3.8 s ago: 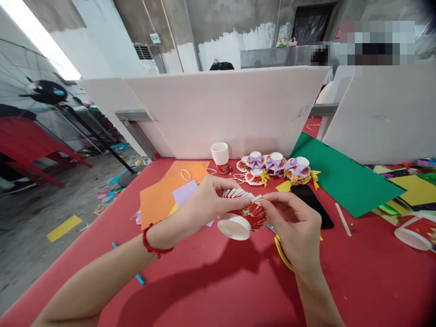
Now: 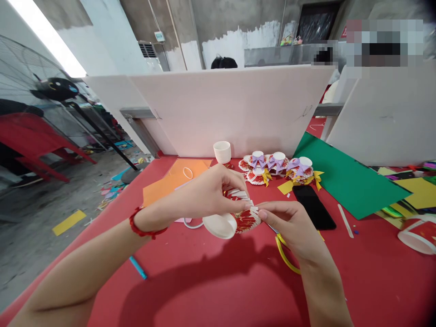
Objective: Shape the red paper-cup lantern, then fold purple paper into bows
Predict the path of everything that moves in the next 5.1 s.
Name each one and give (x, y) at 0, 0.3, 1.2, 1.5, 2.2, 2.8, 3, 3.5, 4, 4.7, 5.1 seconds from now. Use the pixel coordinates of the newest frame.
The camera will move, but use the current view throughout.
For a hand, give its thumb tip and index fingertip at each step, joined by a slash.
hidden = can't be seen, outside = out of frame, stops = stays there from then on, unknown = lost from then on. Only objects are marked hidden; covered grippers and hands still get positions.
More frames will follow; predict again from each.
red paper-cup lantern with fringed brim: (236, 216) (235, 215) (247, 170) (236, 172) (243, 173) (257, 173) (258, 172) (265, 168) (262, 169) (245, 221) (249, 219)
left hand: (250, 205)/(236, 215) (249, 207)/(242, 218) (256, 172)/(251, 162) (244, 175)/(239, 169) (255, 198)/(245, 190) (258, 206)/(257, 201) (255, 203)/(260, 203) (251, 199)/(257, 200) (256, 190)/(248, 193) (226, 208)/(226, 202) (252, 225)/(248, 207)
right hand: (251, 211)/(247, 212) (251, 210)/(250, 214) (262, 185)/(263, 189) (249, 191)/(247, 192) (247, 194)/(247, 198) (260, 190)/(257, 195) (259, 191)/(258, 192) (260, 191)/(258, 192) (254, 188)/(254, 192) (260, 206)/(260, 202) unknown

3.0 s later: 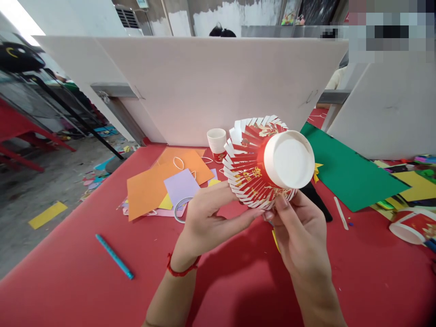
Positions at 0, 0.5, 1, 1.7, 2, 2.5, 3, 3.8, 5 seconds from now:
red paper-cup lantern with fringed brim: (267, 163) (276, 158) (271, 159) (243, 217) (248, 215) (246, 201) (239, 204) stops
purple paper sheet: (181, 186) (181, 186) (181, 186) (181, 186) (181, 186) (181, 186) (180, 187) (179, 185) (162, 180)
scissors with yellow and red handles: (275, 238) (275, 238) (275, 238) (275, 238) (278, 239) (281, 239) (280, 246) (272, 250) (275, 234)
thin white tape roll: (183, 210) (183, 210) (183, 210) (183, 210) (183, 210) (183, 210) (183, 210) (183, 208) (170, 218)
left hand: (264, 206)/(275, 207) (258, 199)/(268, 202) (266, 187)/(255, 192) (222, 204)/(222, 197) (250, 222)/(246, 202) (255, 207)/(256, 196) (188, 200)/(178, 185) (176, 207)/(173, 199) (174, 189)/(171, 182)
right hand: (273, 191)/(269, 191) (274, 190)/(268, 191) (262, 184)/(260, 189) (259, 202)/(260, 196) unknown

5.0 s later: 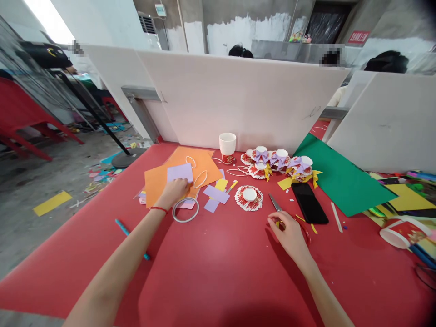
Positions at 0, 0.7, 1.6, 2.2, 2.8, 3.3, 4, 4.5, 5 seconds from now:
purple paper sheet: (180, 174) (264, 174) (275, 170) (268, 169) (273, 179) (263, 196) (254, 213) (259, 181) (254, 170)
left hand: (194, 182)/(191, 176) (247, 156)/(247, 156) (255, 162)/(254, 161) (255, 158)/(256, 162) (254, 159)/(264, 158) (261, 191)/(261, 180) (257, 207)/(259, 201) (230, 152)/(230, 151) (260, 180)/(260, 160)
right hand: (269, 215)/(269, 222) (299, 175)/(290, 174) (271, 188)/(260, 178) (280, 185)/(268, 182) (287, 182)/(281, 189) (291, 182)/(303, 166) (279, 188)/(279, 189) (303, 173)/(300, 172) (303, 176)/(294, 171)

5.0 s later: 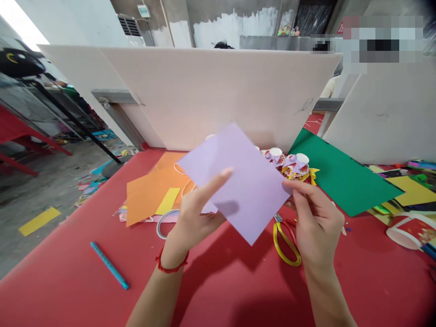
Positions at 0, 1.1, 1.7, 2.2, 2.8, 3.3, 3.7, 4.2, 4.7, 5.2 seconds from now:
purple paper sheet: (236, 180) (238, 191) (243, 174) (235, 173) (197, 182) (198, 183) (198, 183) (195, 190) (190, 193) (185, 195)
left hand: (237, 199)/(233, 173) (232, 200)/(234, 190) (231, 190)/(225, 204) (258, 193)/(242, 172) (244, 191)/(220, 171) (239, 196)/(210, 173) (240, 193)/(215, 176) (251, 208)/(243, 212) (251, 210)/(246, 216) (253, 213)/(240, 216)
right hand: (294, 189)/(282, 183) (269, 208)/(268, 201) (272, 197)/(283, 210) (267, 196)/(284, 196) (261, 207)/(267, 203) (261, 214)/(268, 212) (263, 213)/(266, 216) (255, 221)/(258, 223) (263, 222)/(262, 225) (265, 226)/(266, 233)

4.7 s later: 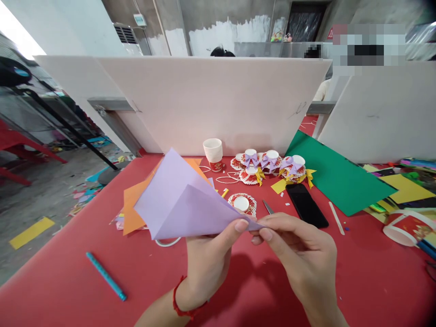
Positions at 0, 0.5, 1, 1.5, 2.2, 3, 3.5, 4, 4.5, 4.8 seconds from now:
purple paper sheet: (186, 202) (181, 204) (181, 204) (173, 212) (194, 198) (208, 200) (224, 201) (226, 194) (234, 201) (247, 201)
left hand: (246, 216)/(241, 222) (247, 219)/(235, 222) (250, 215)/(243, 222) (255, 223)/(252, 230) (251, 219)/(248, 225) (263, 227)/(253, 226) (269, 230)/(261, 223) (244, 206)/(230, 185) (253, 213)/(242, 201) (232, 198)/(229, 209)
right hand: (258, 227)/(255, 230) (259, 231)/(259, 238) (259, 234)/(257, 237) (261, 234)/(259, 244) (263, 230)/(257, 238) (266, 223)/(265, 232) (270, 218)/(266, 230) (269, 213)/(264, 228) (270, 214)/(268, 223) (270, 214)/(275, 231)

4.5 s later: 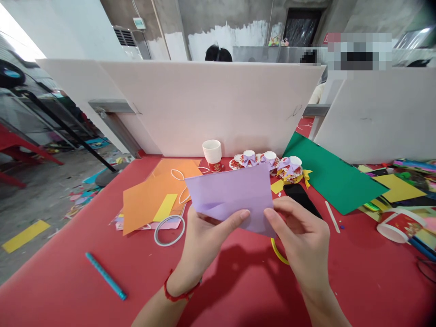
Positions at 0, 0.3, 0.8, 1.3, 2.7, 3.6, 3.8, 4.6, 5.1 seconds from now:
purple paper sheet: (233, 196) (244, 196) (223, 201) (253, 194) (305, 162) (284, 168) (282, 168) (288, 167) (279, 170)
left hand: (249, 206)/(240, 196) (230, 193)/(228, 203) (177, 195)/(198, 190) (234, 195)/(225, 227) (256, 208)/(259, 215) (275, 226)/(262, 236) (277, 214)/(272, 234) (273, 232)/(267, 237) (263, 217)/(258, 214)
right hand: (265, 207)/(263, 215) (266, 206)/(269, 221) (246, 216)/(250, 234) (261, 203)/(263, 220) (306, 185)/(306, 202) (292, 188)/(292, 204) (288, 190)/(288, 207) (296, 184)/(295, 198) (285, 190)/(286, 204)

